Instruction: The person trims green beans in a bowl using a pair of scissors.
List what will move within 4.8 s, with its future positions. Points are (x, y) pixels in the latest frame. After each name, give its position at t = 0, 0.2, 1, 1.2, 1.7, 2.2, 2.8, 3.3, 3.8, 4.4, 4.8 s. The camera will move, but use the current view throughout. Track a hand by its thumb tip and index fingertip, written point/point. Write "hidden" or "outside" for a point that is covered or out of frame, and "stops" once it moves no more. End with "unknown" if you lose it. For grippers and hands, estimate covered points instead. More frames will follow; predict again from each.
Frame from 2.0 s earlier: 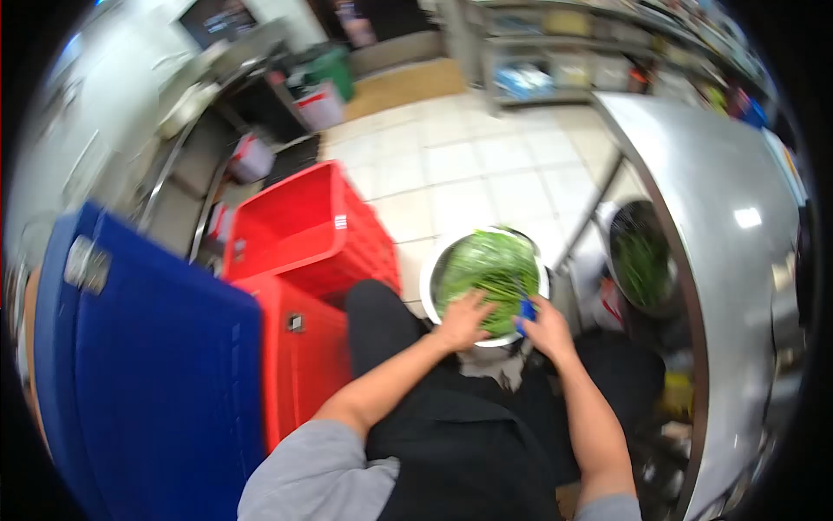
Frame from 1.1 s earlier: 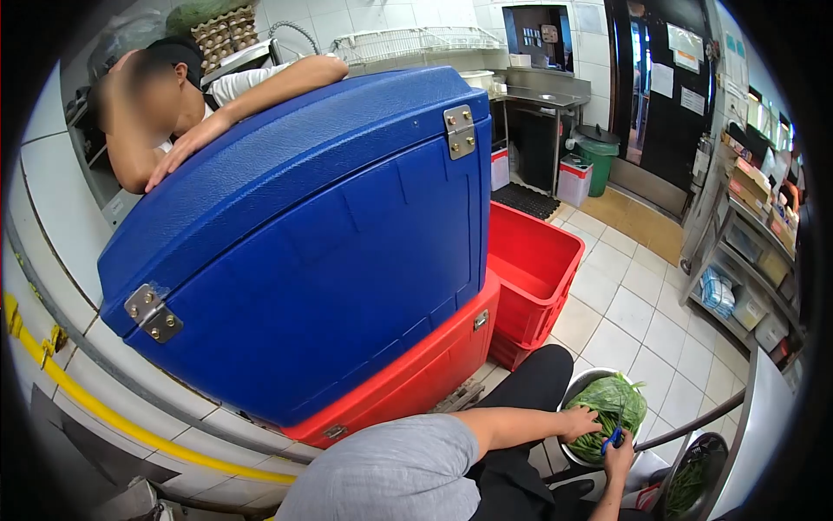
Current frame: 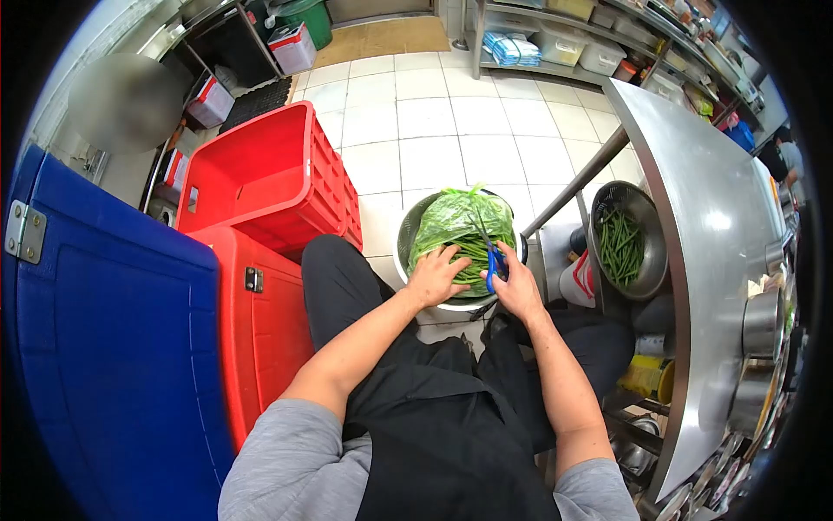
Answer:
blue-handled scissors: (492, 253) (501, 251) (507, 252) (504, 256) (502, 259) (511, 255) (500, 259) (492, 278) (484, 284) stops
handful of green beans: hidden hidden hidden hidden hidden hidden hidden hidden hidden (450, 263) (435, 241)
left hand: (462, 286)/(465, 258) (454, 264)/(454, 249) (461, 280)/(467, 269) (461, 302)/(458, 299) (474, 313)/(467, 297) (458, 252)/(460, 251) (465, 269)/(463, 253) (439, 254)/(452, 250) (454, 261)/(456, 250) (452, 269)/(454, 259) (439, 240)/(434, 238)
right hand: (486, 273)/(502, 243) (493, 273)/(510, 246) (500, 273)/(515, 250) (498, 272)/(510, 248) (499, 278)/(509, 253) (503, 272)/(516, 249) (490, 276)/(502, 258) (482, 288)/(488, 272) (479, 296)/(481, 279) (477, 303)/(478, 288) (485, 292)/(478, 286)

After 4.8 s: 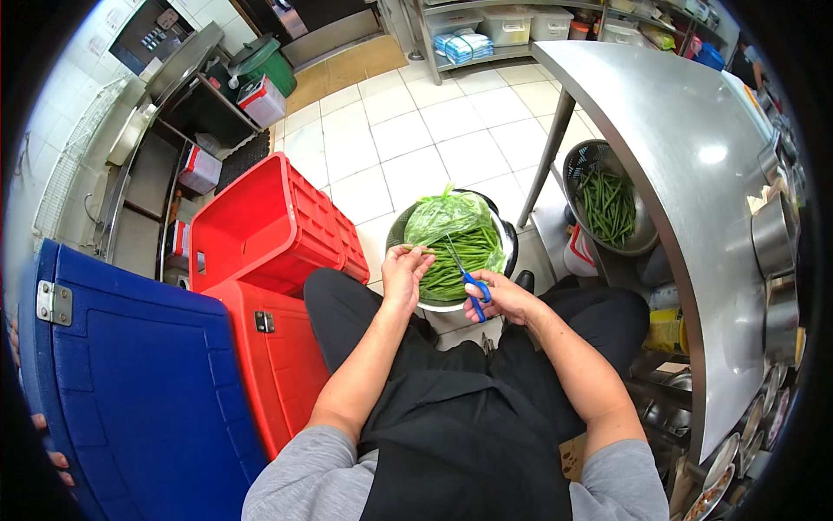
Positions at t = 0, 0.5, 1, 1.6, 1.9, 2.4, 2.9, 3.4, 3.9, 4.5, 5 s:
handful of green beans: (414, 250) (416, 253) (416, 251) (426, 264) (428, 254) (424, 257) (421, 263) (427, 270) (435, 277) (431, 262) (424, 259)
left hand: (416, 248)/(412, 247) (421, 252)/(416, 251) (415, 259)/(417, 257) (433, 267)/(428, 260) (437, 257)/(433, 250) (432, 261)/(429, 257) (422, 255)/(422, 253) (427, 257)/(427, 256) (444, 284)/(437, 278) (445, 266)/(434, 266) (433, 250)/(431, 254)

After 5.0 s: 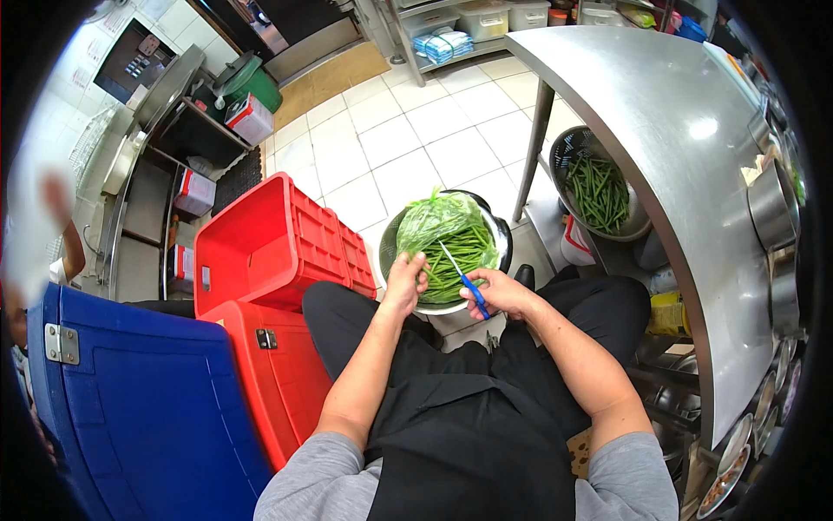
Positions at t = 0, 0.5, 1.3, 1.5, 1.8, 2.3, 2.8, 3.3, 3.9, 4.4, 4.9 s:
left hand: (425, 254)/(423, 259) (405, 251)/(407, 255) (435, 267)/(426, 264) (431, 260)/(423, 256) (430, 254)/(423, 252) (436, 264)/(426, 256) (425, 258)/(422, 259) (405, 252)/(407, 251) (417, 257)/(415, 258) (423, 255)/(421, 251) (437, 273)/(432, 263)

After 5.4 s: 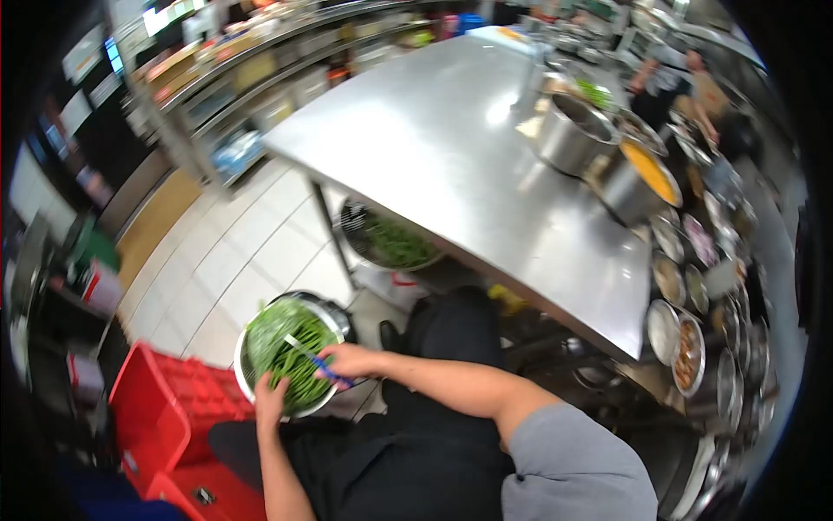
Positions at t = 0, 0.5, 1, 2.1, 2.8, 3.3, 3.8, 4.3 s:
blue-handled scissors: (318, 361) (314, 362) (311, 364) (307, 374) (313, 364) (316, 358) (310, 367) (311, 371)
left hand: (287, 380)/(283, 377) (290, 381)/(284, 380) (296, 387)/(289, 380) (266, 373)/(268, 375) (269, 366)/(274, 368) (286, 373)/(283, 359) (277, 372)/(281, 369) (289, 379)/(290, 375)

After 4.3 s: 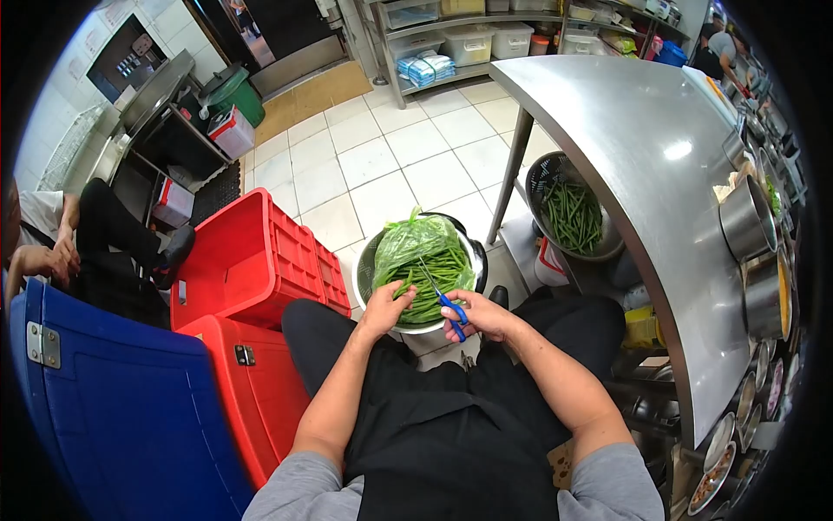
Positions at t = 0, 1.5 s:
left hand: (413, 292)/(414, 290) (379, 283)/(385, 280)

